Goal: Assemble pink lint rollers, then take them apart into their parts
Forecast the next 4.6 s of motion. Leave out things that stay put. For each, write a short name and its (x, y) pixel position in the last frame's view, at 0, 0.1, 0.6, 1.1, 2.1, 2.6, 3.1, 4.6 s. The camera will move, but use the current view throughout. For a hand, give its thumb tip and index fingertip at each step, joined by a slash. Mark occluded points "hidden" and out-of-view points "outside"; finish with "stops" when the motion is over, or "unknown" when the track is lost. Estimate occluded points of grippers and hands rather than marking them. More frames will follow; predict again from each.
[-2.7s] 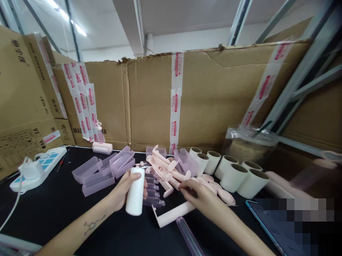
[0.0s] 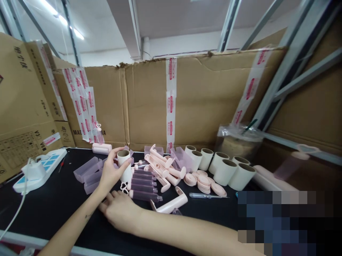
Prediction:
white paper roll: (125, 165) (126, 165) (127, 167) (132, 173) (225, 135) (211, 150) stops
pink round end cap: hidden hidden (199, 174) (190, 178) stops
short pink roller frame: (171, 205) (171, 205) (171, 205) (171, 205) (171, 205) (171, 205) (171, 205) (155, 198)
purple handle with heart loop: (177, 213) (177, 213) (177, 213) (177, 213) (177, 213) (177, 213) (177, 213) (138, 195)
clear-handled screwdriver: (206, 196) (206, 196) (206, 196) (206, 196) (206, 196) (206, 196) (206, 196) (202, 188)
left hand: (129, 158)/(124, 148) (130, 159)/(125, 149) (131, 161)/(127, 151) (137, 169)/(134, 157) (144, 180)/(144, 166) (135, 166)/(134, 155) (142, 176)/(146, 171) (148, 202)/(153, 204)
right hand: (106, 215)/(103, 206) (109, 217)/(107, 210) (194, 173)/(196, 172) (191, 174)/(190, 175) (222, 133)/(235, 123) (206, 135)/(206, 134) (209, 130)/(209, 130) (202, 189)/(201, 189)

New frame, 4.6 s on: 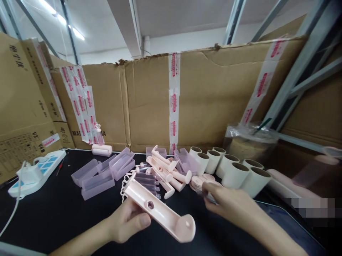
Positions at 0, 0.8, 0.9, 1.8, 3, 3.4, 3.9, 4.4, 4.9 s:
short pink roller frame: (157, 208) (161, 228) (161, 231) (165, 227) (160, 226) (161, 226) (160, 226) stops
purple handle with heart loop: (137, 210) (147, 222) (149, 224) hidden (144, 220) (145, 221) stops
clear-handled screwdriver: (212, 198) (212, 211) (214, 212) (215, 214) (194, 207) (198, 207) (192, 206) (185, 207) (183, 208)
right hand: (210, 197)/(209, 197) (223, 204)/(217, 206) (227, 203)/(220, 205) (225, 215)/(217, 212) (202, 199)/(197, 199) (204, 201)/(198, 202) (198, 200)/(193, 203) (191, 196)/(188, 201) (187, 196)/(187, 201)

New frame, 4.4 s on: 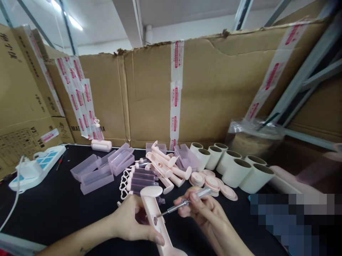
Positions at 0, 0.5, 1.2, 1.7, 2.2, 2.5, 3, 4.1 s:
short pink roller frame: (158, 222) (157, 223) (163, 231) (155, 219) (161, 218) (162, 223) (158, 226) (156, 229)
purple handle with heart loop: (142, 217) (142, 217) (147, 233) (140, 210) (144, 212) (142, 219) (141, 223) (142, 227)
clear-handled screwdriver: (184, 203) (182, 204) (207, 211) (232, 197) (206, 208) (208, 210) (193, 208) (177, 210)
left hand: (164, 246)/(158, 228) outside/(159, 228) outside/(175, 235) (155, 240)/(155, 201) (162, 239)/(161, 187) (165, 248)/(168, 218) (164, 250)/(166, 228) outside/(166, 232)
right hand: (190, 192)/(187, 197) (187, 192)/(186, 198) (213, 201)/(208, 205) (243, 191)/(235, 190) (211, 199)/(206, 201) (208, 203)/(203, 204) (197, 199)/(194, 204) (184, 193)/(184, 201)

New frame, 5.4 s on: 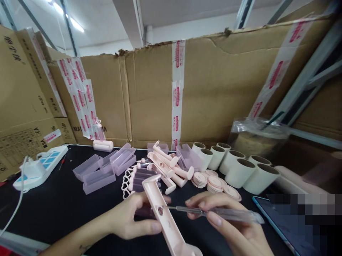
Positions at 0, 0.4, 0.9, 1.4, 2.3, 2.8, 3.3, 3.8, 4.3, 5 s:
short pink roller frame: (164, 215) (162, 219) (161, 220) (160, 217) (162, 208) (170, 184) (162, 149) (157, 155) hidden hidden
purple handle with heart loop: (144, 211) (145, 214) (143, 214) (143, 212) (142, 205) (153, 211) (153, 211) (152, 215) (153, 210) (154, 210)
clear-handled screwdriver: (213, 213) (207, 211) (207, 213) (206, 214) (276, 206) (195, 209) hidden hidden hidden (237, 195)
left hand: (160, 229)/(167, 201) (162, 232)/(167, 222) (162, 230)/(164, 222) (162, 228)/(167, 219) (162, 218)/(161, 203) (156, 223)/(158, 202) (158, 215)/(163, 206) (160, 226)/(163, 203) (156, 216)/(160, 201) (149, 221)/(162, 203)
right hand: (208, 211)/(203, 209) (202, 206)/(201, 206) (202, 209)/(198, 209) (200, 212)/(196, 211) (253, 191)/(240, 202) (183, 204)/(175, 196) (168, 148)/(169, 149) (169, 153)/(164, 152) unknown

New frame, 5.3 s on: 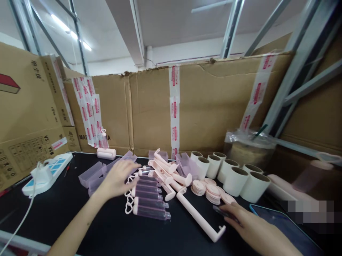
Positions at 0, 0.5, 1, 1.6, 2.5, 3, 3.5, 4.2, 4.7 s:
clear-handled screwdriver: (223, 213) (227, 213) (232, 215) stops
translucent purple roller cover: (106, 156) (106, 156) (111, 149) (168, 218) (135, 164) (111, 165) (93, 165) stops
white roll with pink end caps: hidden hidden hidden (171, 210) (204, 179) (196, 185) (193, 187) (163, 190) (158, 199)
pink roller frame with purple heart handle: (106, 146) (104, 145) (108, 140) (178, 183) (228, 171) (214, 175) (210, 177) (164, 208) (160, 217)
left hand: (135, 176)/(139, 167) (104, 143)/(101, 141) (110, 137)/(107, 136) (186, 181)/(177, 175) (129, 170)/(126, 155) unknown

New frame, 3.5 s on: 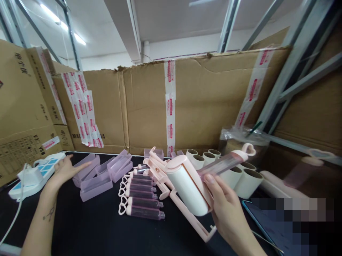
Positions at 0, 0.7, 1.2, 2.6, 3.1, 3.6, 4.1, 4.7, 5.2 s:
white roll with pink end caps: (187, 187) (156, 191) (152, 200) (156, 218) (156, 216) (152, 197) (122, 164) (119, 165) (129, 169)
pink roller frame with purple heart handle: (205, 176) (158, 210) (153, 219) (155, 241) (155, 239) (157, 235) (164, 232) (149, 200) (141, 185)
left hand: (89, 161)/(76, 155) (150, 193)/(152, 185) (149, 205)/(149, 197) (165, 239)/(159, 221) (164, 235)/(160, 215) (159, 214)/(157, 194) (126, 171)/(122, 158) (120, 166)/(117, 157) (132, 170)/(128, 159)
right hand: (202, 174)/(195, 175) (184, 216)/(168, 199) (172, 201)/(171, 195) (178, 221)/(176, 214) (179, 220)/(175, 214) (181, 217)/(179, 208) (179, 238)/(168, 223) (158, 200)/(162, 202) (145, 180)/(145, 178)

